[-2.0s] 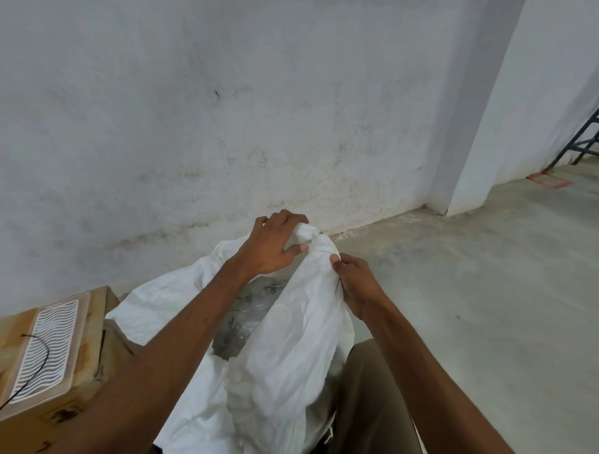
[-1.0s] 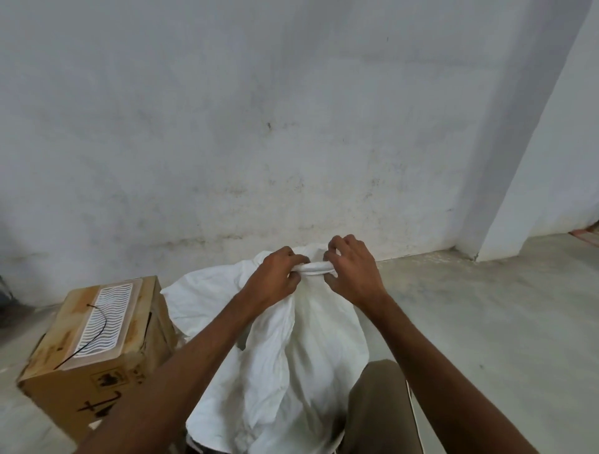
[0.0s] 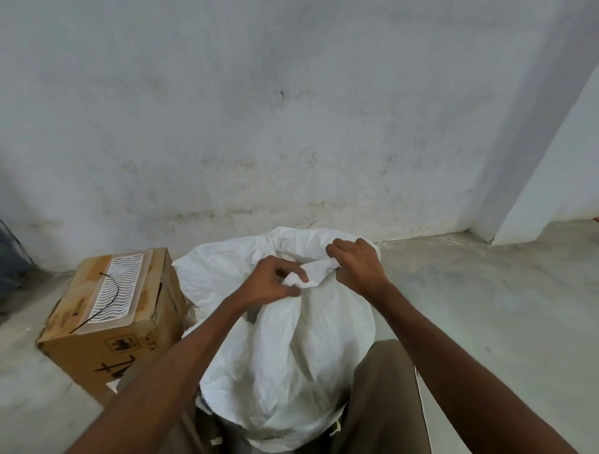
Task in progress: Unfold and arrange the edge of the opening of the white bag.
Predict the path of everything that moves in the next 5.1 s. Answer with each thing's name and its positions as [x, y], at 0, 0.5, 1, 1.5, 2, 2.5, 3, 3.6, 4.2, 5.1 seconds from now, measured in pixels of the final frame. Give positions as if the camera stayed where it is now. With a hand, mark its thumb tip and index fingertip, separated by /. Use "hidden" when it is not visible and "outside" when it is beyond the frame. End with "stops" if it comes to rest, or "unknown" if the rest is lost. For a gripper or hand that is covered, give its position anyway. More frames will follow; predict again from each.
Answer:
white woven sack with blue print: [283, 332] [282, 331] [283, 333] [279, 334] [281, 343] [278, 332] [284, 335] [276, 339] [275, 343] [280, 329]
left hand: [301, 294]/[306, 279] [295, 281]/[295, 268] [280, 303]/[279, 286] [284, 295]/[282, 282] [300, 332]/[290, 293] [265, 283]/[271, 284] [272, 330]/[277, 308] [248, 320]/[263, 307] [218, 311]/[220, 289] [209, 305]/[211, 300]
right hand: [353, 271]/[339, 263] [321, 294]/[316, 260] [337, 284]/[330, 278] [312, 292]/[306, 282] [317, 304]/[309, 289] [304, 305]/[304, 285] [310, 300]/[305, 293] [281, 312]/[283, 300] [247, 325]/[248, 284] [224, 330]/[223, 306]

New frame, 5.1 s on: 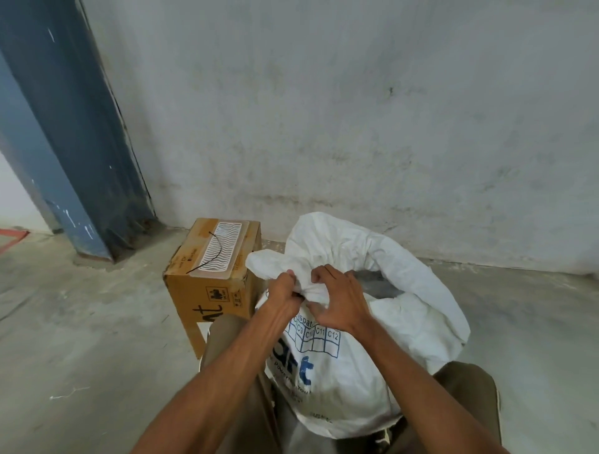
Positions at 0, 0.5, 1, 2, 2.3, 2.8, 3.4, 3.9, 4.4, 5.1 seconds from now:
white woven sack with blue print: [360, 318] [359, 322] [354, 317] [355, 314] [354, 310] [349, 311] [346, 312] [345, 314] [348, 323] [350, 325]
left hand: [298, 279]/[299, 276] [302, 271]/[295, 276] [283, 298]/[291, 293] [297, 287]/[287, 292] [272, 283]/[279, 293] [291, 288]/[295, 288] [289, 298]/[280, 279] [277, 303]/[282, 289] [303, 299]/[295, 265] [296, 289]/[288, 258]
right hand: [311, 304]/[314, 283] [308, 310]/[313, 304] [294, 333]/[306, 302] [309, 344]/[305, 324] [297, 333]/[302, 316] [307, 301]/[289, 273] [298, 285]/[295, 275] [313, 289]/[289, 260] [317, 283]/[314, 270] [321, 273]/[319, 261]

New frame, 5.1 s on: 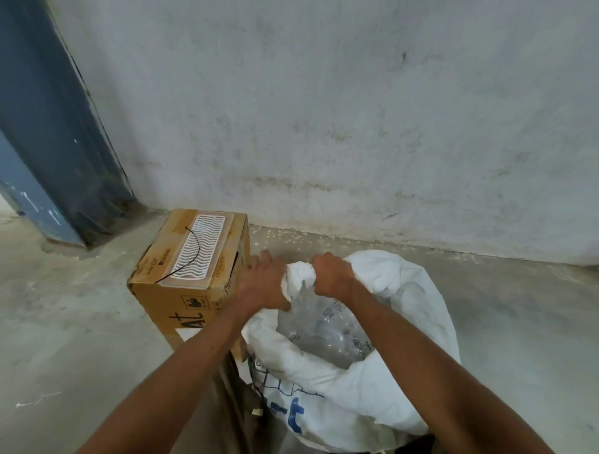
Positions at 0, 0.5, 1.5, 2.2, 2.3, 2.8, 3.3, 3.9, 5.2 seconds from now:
white woven sack with blue print: [351, 351] [352, 346] [350, 346] [348, 345] [340, 341] [340, 341] [345, 343] stops
left hand: [287, 306]/[278, 265] [300, 285]/[296, 283] [323, 290]/[321, 282] [334, 287]/[331, 275] [340, 289]/[337, 258] [363, 280]/[360, 268] [377, 293]/[384, 270] [387, 303]/[410, 277] [408, 311]/[428, 300]
right hand: [318, 286]/[315, 270] [338, 303]/[326, 257] [367, 298]/[365, 275] [376, 302]/[380, 266] [373, 298]/[379, 277] [380, 301]/[392, 270] [388, 301]/[391, 292] [401, 310]/[403, 294] [412, 322]/[415, 310]

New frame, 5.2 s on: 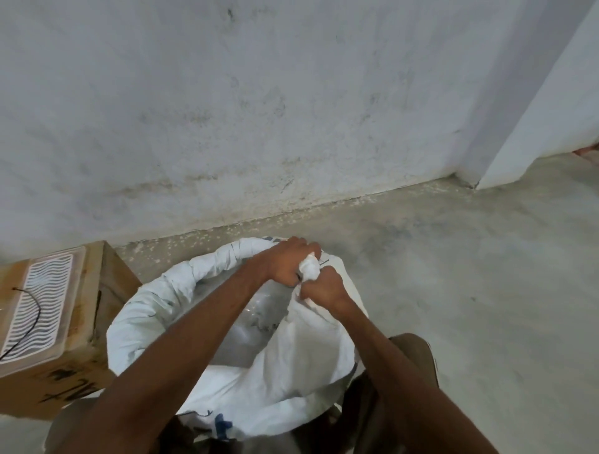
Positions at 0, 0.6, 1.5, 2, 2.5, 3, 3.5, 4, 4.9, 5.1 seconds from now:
white woven sack with blue print: [243, 339] [240, 346] [242, 345] [246, 345] [244, 349] [245, 374] [247, 370] [246, 366] [252, 362] [253, 359]
left hand: [298, 281]/[314, 263] [308, 260]/[301, 271] [318, 264]/[310, 261] [322, 263]/[319, 249] [295, 322]/[294, 310] [300, 351]/[291, 333] [287, 362]/[269, 351] [289, 372]/[284, 339] [258, 406]/[262, 371] [240, 403]/[242, 362]
right hand: [299, 294]/[302, 279] [303, 277]/[317, 290] [328, 272]/[324, 296] [353, 269]/[331, 275] [333, 268]/[342, 265] [334, 326]/[320, 314] [329, 328]/[313, 313] [310, 353]/[307, 335] [296, 366]/[283, 343] [306, 374]/[290, 358]

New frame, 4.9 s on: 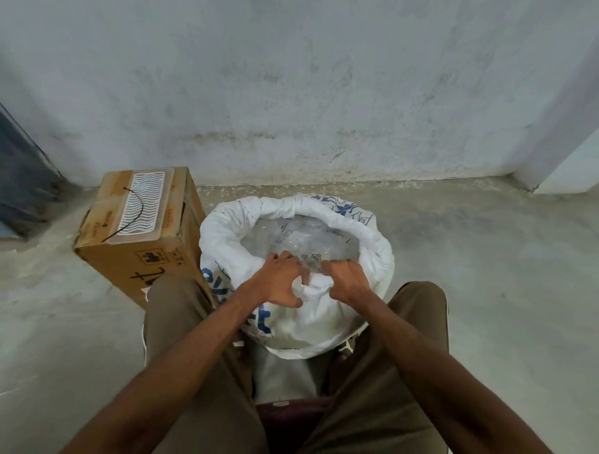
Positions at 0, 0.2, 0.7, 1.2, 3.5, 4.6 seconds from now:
white woven sack with blue print: [298, 275] [298, 274] [299, 274] [301, 271] [294, 267] [297, 259]
left hand: [300, 304]/[305, 282] [284, 302]/[289, 275] [274, 310]/[283, 298] [253, 308]/[264, 299] [206, 257]/[221, 252] [217, 239]/[229, 243]
right hand: [332, 287]/[323, 269] [339, 296]/[327, 281] [308, 305]/[304, 288] [315, 308]/[310, 294] [236, 315]/[239, 282] [255, 252]/[230, 220]

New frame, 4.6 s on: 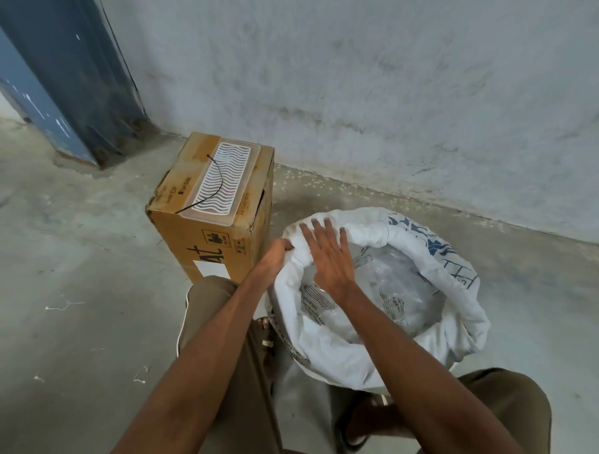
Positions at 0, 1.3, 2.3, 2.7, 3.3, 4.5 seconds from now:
white woven sack with blue print: [374, 300] [381, 298] [373, 302] [368, 297] [365, 299] [363, 294]
left hand: [292, 247]/[303, 254] [325, 253]/[324, 230] [360, 227]/[350, 233] [383, 237]/[386, 222] [404, 232]/[401, 218] [425, 233]/[413, 236]
right hand: [325, 270]/[310, 227] [352, 252]/[348, 237] [388, 264]/[392, 228] [406, 254]/[403, 245] [413, 236]/[419, 246] [463, 245]/[449, 259]

